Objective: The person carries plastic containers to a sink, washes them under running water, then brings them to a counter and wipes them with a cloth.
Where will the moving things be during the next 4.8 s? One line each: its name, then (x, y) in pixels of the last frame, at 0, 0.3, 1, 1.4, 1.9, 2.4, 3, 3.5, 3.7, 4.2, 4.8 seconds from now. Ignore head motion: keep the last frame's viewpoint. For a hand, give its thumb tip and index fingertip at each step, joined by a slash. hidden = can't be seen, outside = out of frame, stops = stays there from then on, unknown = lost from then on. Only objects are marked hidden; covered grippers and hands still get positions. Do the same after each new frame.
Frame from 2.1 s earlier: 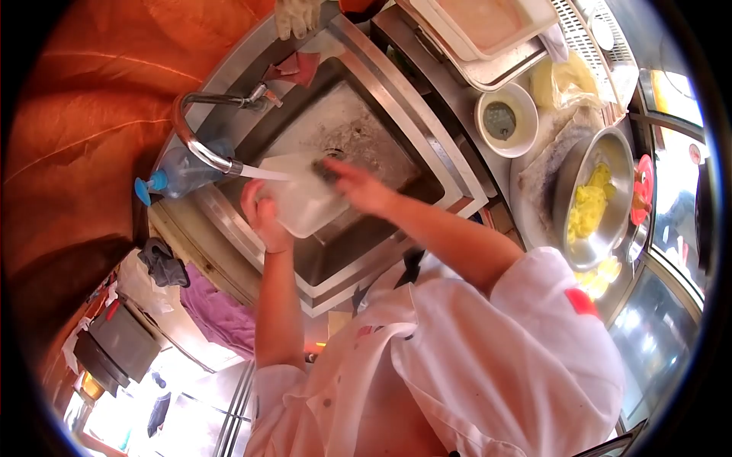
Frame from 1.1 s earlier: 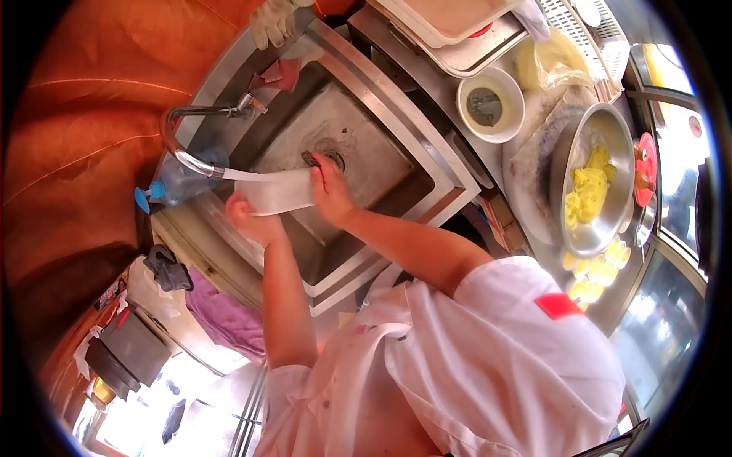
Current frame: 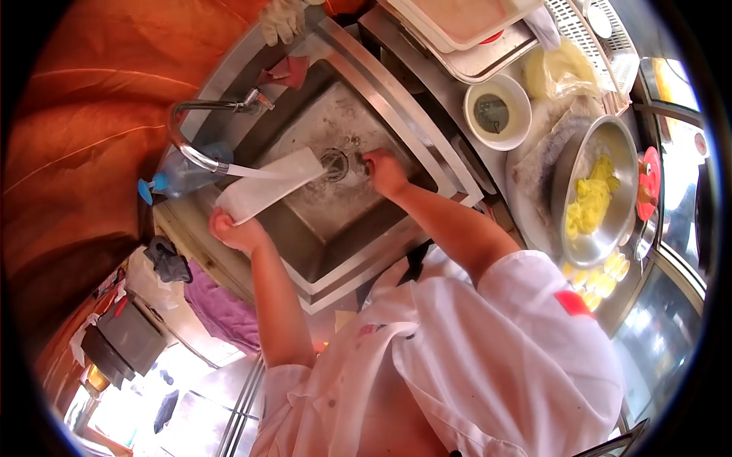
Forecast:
translucent white plastic container: (270, 185) (271, 192) (280, 187) (265, 182) (262, 195) (307, 194) (323, 209) (295, 247) (295, 260) (323, 275) (304, 284)
cream stained plastic container: (471, 15) (471, 15) (471, 15) (471, 15) (471, 15) (471, 15) (471, 15) (471, 15) (471, 15) outside (430, 161)
dark scouring pad: (363, 161) (305, 175) (298, 186) (366, 165) (351, 144) hidden hidden (353, 144) stops
left hand: (234, 205)/(233, 218) (241, 205)/(240, 220) (245, 201)/(239, 200) (220, 206)/(214, 206) (236, 220)/(235, 230) (291, 193)/(288, 176) (310, 241)/(305, 238) (298, 290)/(267, 272) (302, 296)/(270, 282) (329, 301)/(300, 290) (313, 316)/(274, 313)
right hand: (369, 164)/(363, 158) (320, 184)/(311, 179) (303, 202)/(299, 196) (367, 173)/(363, 168) (343, 139)/(353, 134) (313, 156)/(316, 157) (243, 92)/(249, 111) (365, 180)/(348, 171) (366, 196)/(351, 182) (440, 67)/(452, 30) (436, 281)/(437, 290)

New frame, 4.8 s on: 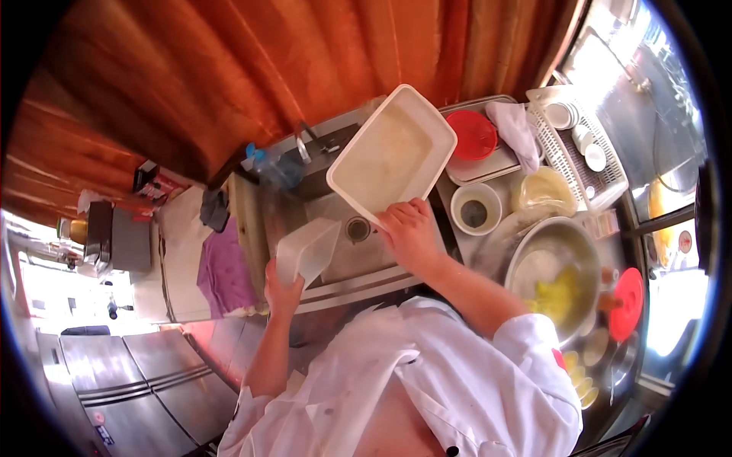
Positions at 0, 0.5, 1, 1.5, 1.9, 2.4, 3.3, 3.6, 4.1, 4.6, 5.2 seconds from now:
translucent white plastic container: (307, 251) (284, 256) (257, 244) (240, 234) (278, 259) (297, 272) (311, 273) (271, 298) (238, 412) outside outside
cream stained plastic container: (391, 155) (359, 192) (385, 193) (381, 191) (388, 212) (385, 211) (399, 212) (359, 196) (173, 360) outside outside
left hand: (297, 277)/(275, 259) (263, 283)/(246, 262) (232, 275)/(209, 247) (219, 266)/(197, 236) (275, 296)/(254, 269) (296, 303)/(277, 277) (304, 293)/(291, 274) (266, 319)/(239, 303) (252, 438)/(252, 433) outside outside
right hand: (383, 227)/(381, 221) (335, 241)/(339, 235) (376, 233)/(379, 213) (371, 232)/(373, 209) (391, 229)/(391, 222) (404, 222)/(402, 218) (417, 213)/(419, 213) (375, 204)/(388, 193) (186, 370)/(184, 359) outside outside

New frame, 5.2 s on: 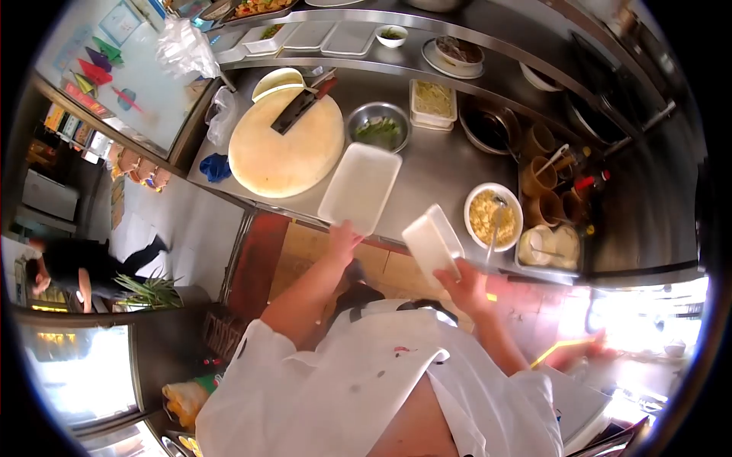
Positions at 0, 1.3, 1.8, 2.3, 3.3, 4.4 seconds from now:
translucent white plastic container: (360, 189) (299, 135) (256, 131) (356, 158) (366, 168) (359, 168)
cream stained plastic container: (433, 244) (379, 165) (365, 155) (421, 180) stops
dark blue cloth: (215, 168) (215, 168) (215, 168) (215, 168) (219, 164) (367, 153)
left hand: (349, 220)/(351, 217) (273, 156)/(276, 153) (242, 150)/(244, 150) (331, 174)/(336, 173) (222, 167)/(219, 158) (361, 168)/(369, 143)
right hand: (436, 274)/(444, 274) (352, 200)/(354, 196) (342, 192)/(340, 184) (406, 218)/(404, 215) (356, 225)/(366, 221) (368, 196)/(374, 203)

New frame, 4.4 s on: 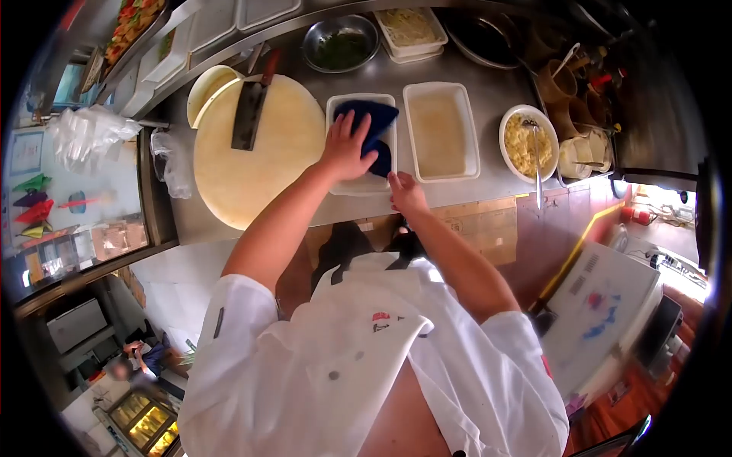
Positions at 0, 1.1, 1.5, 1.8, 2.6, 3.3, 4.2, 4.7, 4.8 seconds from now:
translucent white plastic container: (361, 144) (371, 135) (360, 150) (359, 157) (358, 156) (359, 148) (358, 158) stops
dark blue cloth: (368, 130) (383, 173) (353, 162) (371, 129) (367, 173) (385, 162) (372, 137) (352, 143) (352, 162)
left hand: (371, 151)/(366, 117) (379, 187)/(380, 177) (345, 161)/(347, 158) (366, 128)/(363, 117) (367, 190)/(369, 188) (380, 153)/(382, 147) (364, 140)/(364, 137) (357, 169)/(355, 164) (355, 196)/(355, 192)
right hand: (390, 176)/(397, 176) (393, 178)/(396, 175) (391, 183)/(393, 170) (390, 187)/(392, 173) (391, 188)/(394, 181) (395, 187)/(394, 175) (386, 189)/(388, 177) stops

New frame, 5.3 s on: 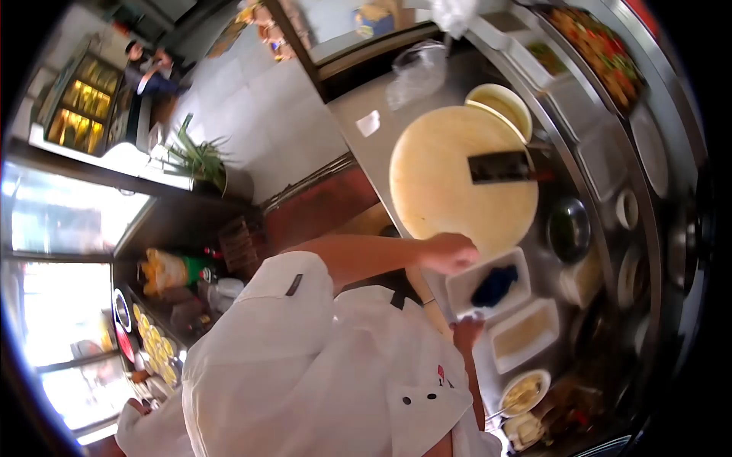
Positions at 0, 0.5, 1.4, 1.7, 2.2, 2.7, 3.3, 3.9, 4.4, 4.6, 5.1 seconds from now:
translucent white plastic container: (488, 286) (488, 286) (488, 286) (488, 286) (486, 301) (508, 311) (552, 333) (579, 348) (569, 339) (588, 341) (596, 345)
dark blue cloth: (494, 286) (494, 286) (494, 286) (494, 286) (491, 303) (490, 312) (513, 303) (546, 290) (604, 308) (568, 344) (583, 298)
left hand: (465, 266)/(472, 261) (378, 132)/(378, 118) (314, 220)/(315, 213) (409, 249)/(415, 242) (489, 302)/(507, 310) (490, 302)/(507, 310) (547, 329)/(549, 340) (563, 296)/(573, 313) (631, 283)/(640, 306) (593, 321)/(599, 340) (608, 292)/(628, 305)
right hand: (450, 324)/(464, 323) (464, 326)/(476, 329) (453, 215)/(464, 208) (464, 305)/(475, 300) (474, 326)/(493, 325) (488, 340)/(500, 339) (531, 363)/(546, 353) (559, 385)/(575, 373) (551, 379)/(568, 365) (570, 383)/(584, 373) (578, 384)/(589, 374)

